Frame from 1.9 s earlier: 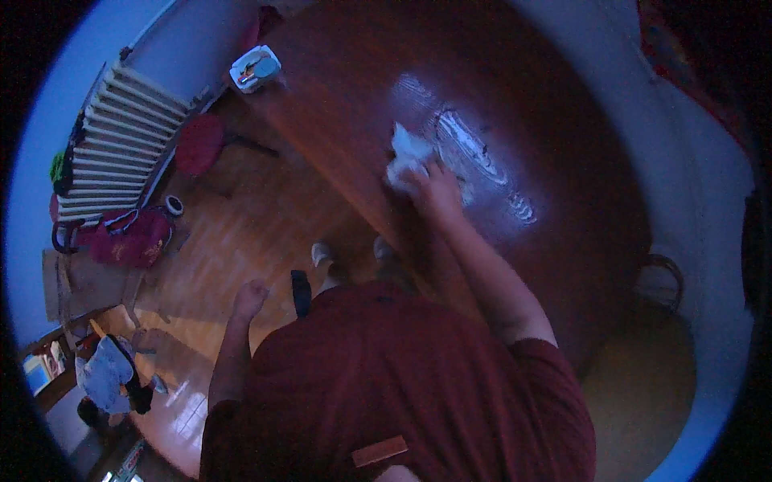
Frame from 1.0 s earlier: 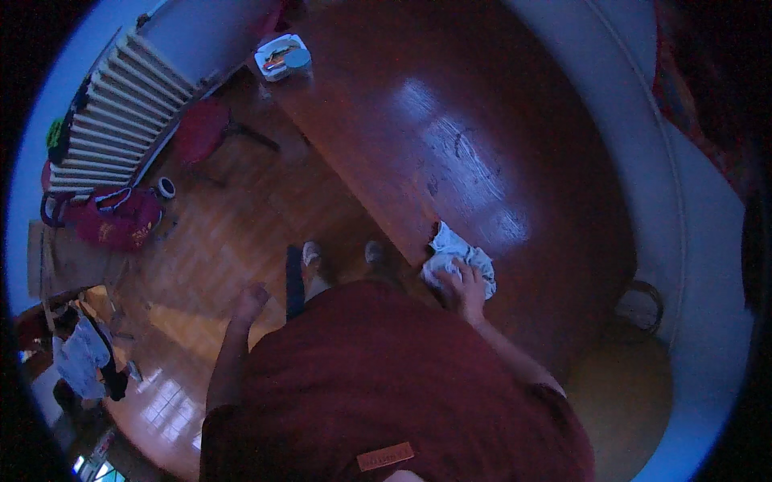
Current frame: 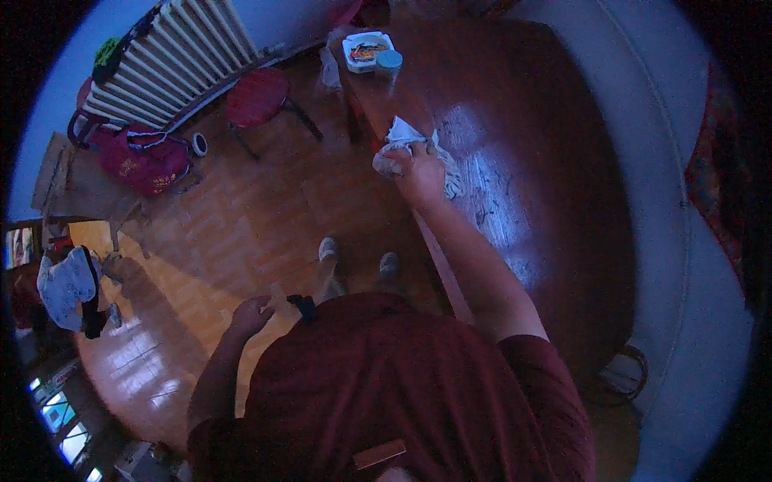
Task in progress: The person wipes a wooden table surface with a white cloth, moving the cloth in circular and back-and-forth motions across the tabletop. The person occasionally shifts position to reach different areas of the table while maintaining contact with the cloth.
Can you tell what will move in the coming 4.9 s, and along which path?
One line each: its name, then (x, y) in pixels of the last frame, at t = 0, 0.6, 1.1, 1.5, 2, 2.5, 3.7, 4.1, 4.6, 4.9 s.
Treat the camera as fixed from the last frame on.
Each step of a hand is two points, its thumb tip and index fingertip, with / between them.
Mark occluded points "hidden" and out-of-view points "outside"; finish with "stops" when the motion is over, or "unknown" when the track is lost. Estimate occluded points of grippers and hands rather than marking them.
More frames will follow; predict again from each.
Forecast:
white cloth: (414, 157) (405, 154) (451, 244) (413, 147) (481, 237) (458, 159) (449, 102) (470, 201) (458, 128) (462, 126)
left hand: (273, 308)/(269, 296) (273, 297)/(270, 289) (277, 292)/(274, 283) (259, 289)/(257, 285) (252, 275)/(250, 268) (269, 225)/(267, 217) (254, 225)/(251, 219) (264, 217)/(263, 218) (260, 213)/(258, 212) (266, 228)/(264, 228)
right hand: (408, 174)/(396, 161) (397, 176)/(391, 161) (441, 264)/(437, 249) (415, 182)/(406, 164) (472, 247)/(477, 226) (449, 183)/(440, 166) (438, 121)/(432, 101) (456, 221)/(453, 199) (447, 150)/(442, 134) (453, 143)/(452, 121)

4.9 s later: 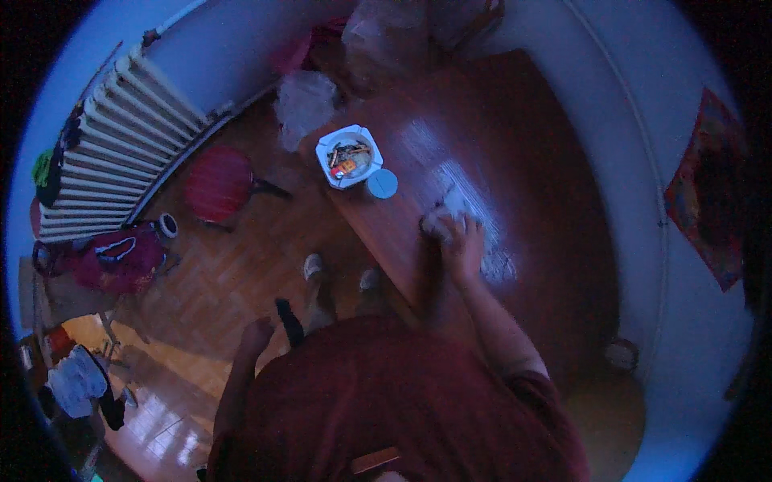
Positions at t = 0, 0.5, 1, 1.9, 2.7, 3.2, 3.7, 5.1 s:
white cloth: (455, 221) (450, 197) (410, 108) (476, 263) (511, 287) (505, 258) (508, 230) (492, 171)
left hand: (273, 328)/(269, 324) (269, 339)/(264, 335) (266, 342)/(261, 336) (270, 305)/(268, 303) (277, 310)/(274, 309) (327, 263)/(326, 255) (419, 247)/(431, 222) (418, 254)/(429, 228)
right hand: (447, 238)/(445, 218) (445, 228)/(438, 212) (400, 117)/(390, 104) (464, 288)/(463, 272) (492, 305)/(499, 286) (489, 277)/(493, 261) (486, 243)/(491, 222) (472, 180)/(473, 161)

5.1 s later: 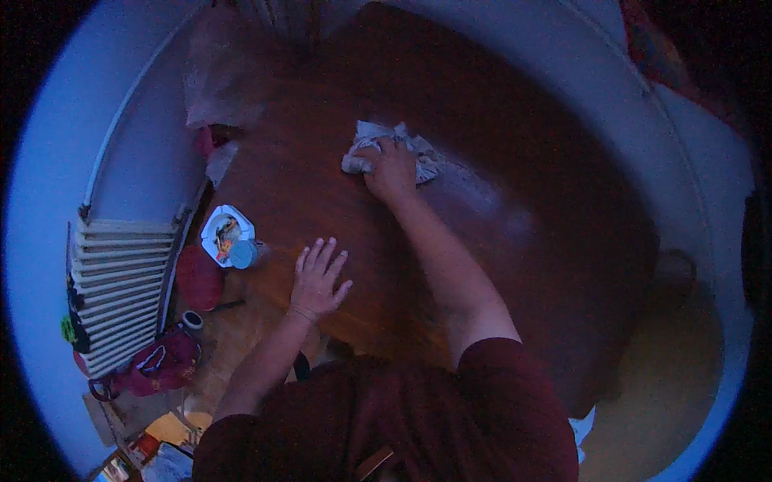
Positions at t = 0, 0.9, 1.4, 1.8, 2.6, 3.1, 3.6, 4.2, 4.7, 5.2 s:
white cloth: (388, 152) (487, 227) (500, 239) (502, 260) (538, 287) (528, 246) (566, 292) (586, 312) (567, 286) (534, 242)
left hand: (346, 282)/(343, 252) (337, 274)/(337, 246) (346, 270)/(345, 243) (362, 281)/(354, 255) (413, 319)/(399, 300) (414, 318)/(400, 297) (414, 318)/(401, 297) (411, 316)/(397, 295) (407, 316)/(394, 296) (405, 315)/(392, 296)
right hand: (372, 175)/(360, 156) (470, 250)/(471, 230) (472, 245)/(476, 224) (495, 284)/(492, 267) (526, 313)/(526, 302) (507, 266)/(506, 250) (544, 301)/(551, 284) (569, 320)/(578, 306) (550, 306)/(557, 294) (508, 261)/(509, 243)

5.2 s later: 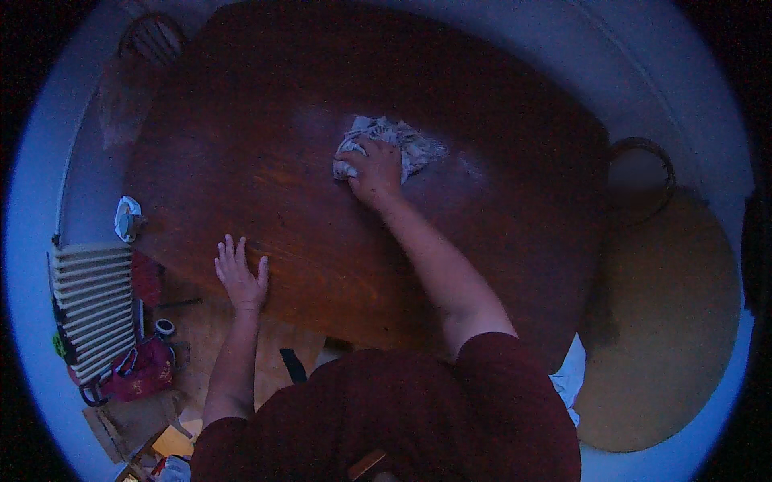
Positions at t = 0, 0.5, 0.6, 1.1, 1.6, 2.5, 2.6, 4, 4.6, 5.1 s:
white cloth: (384, 148) (490, 208) (448, 173) (467, 216) (389, 166) (538, 288) (538, 285) (572, 264) (581, 239) (484, 196)
left hand: (261, 258)/(240, 238) (264, 255)/(243, 235) (264, 256)/(242, 237) (264, 256)/(243, 236) (261, 256)/(239, 237) (259, 246)/(243, 228) (260, 245)/(244, 227) (390, 267)/(375, 244) (393, 270)/(378, 247) (384, 272)/(369, 250)
right hand: (357, 177)/(348, 156) (462, 219)/(466, 199) (413, 187)/(415, 165) (451, 250)/(449, 230) (389, 207)/(375, 190) (514, 298)/(522, 283) (520, 294)/(526, 279) (553, 269)/(560, 257) (564, 249)/(572, 239) (469, 223)/(465, 209)

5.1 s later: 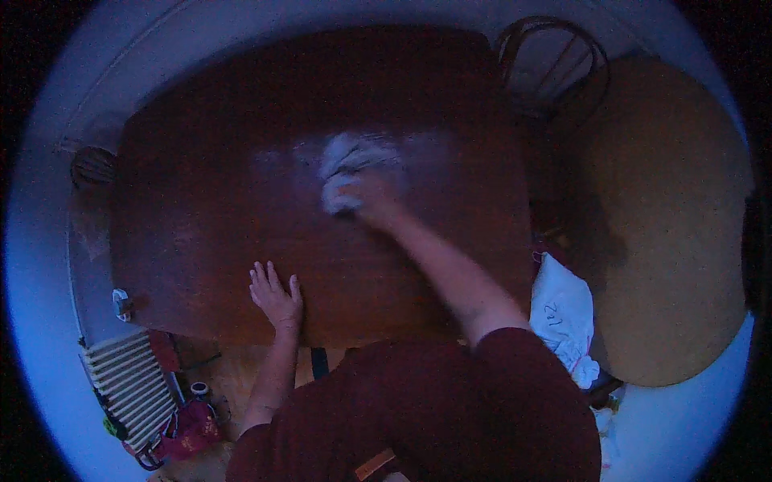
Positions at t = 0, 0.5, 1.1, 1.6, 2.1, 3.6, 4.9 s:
white cloth: (356, 171) (464, 140) (413, 209) (394, 229) (436, 167) (328, 158) (438, 272)
right hand: (351, 203)/(342, 192) (514, 93)/(495, 83) (450, 166)/(455, 142) (394, 260)/(381, 225) (432, 179)/(438, 161) (335, 176)/(324, 155) (446, 293)/(434, 267)

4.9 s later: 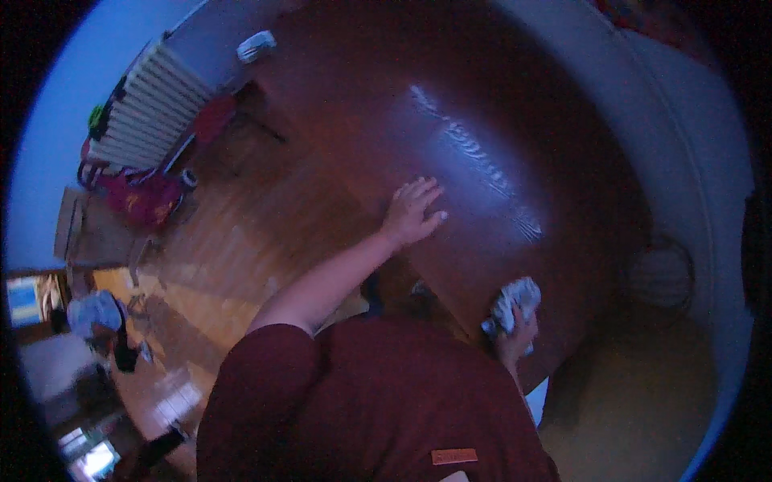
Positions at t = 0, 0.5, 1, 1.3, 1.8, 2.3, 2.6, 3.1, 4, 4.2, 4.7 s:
white cloth: (513, 310) (494, 311) (450, 256) (465, 268) (486, 302) (393, 193) (469, 284) (419, 205) (442, 227) (354, 138) (423, 190)
left hand: (441, 215)/(439, 188) (306, 322)/(304, 322) (314, 330)/(312, 327) (310, 334)/(307, 331) (334, 337)/(330, 338) (319, 338)/(316, 336) (315, 329)/(313, 331) (290, 331)/(289, 328) (288, 327)/(287, 325) (280, 319)/(279, 315) (278, 285)/(278, 286)
right hand: (501, 327)/(515, 304) (487, 324)/(486, 304) (453, 279)/(448, 256) (457, 288)/(456, 262) (488, 319)/(479, 306) (412, 218)/(396, 199) (464, 296)/(459, 274) (427, 227)/(415, 199) (444, 244)/(430, 218) (367, 157)/(353, 137) (429, 206)/(414, 182)

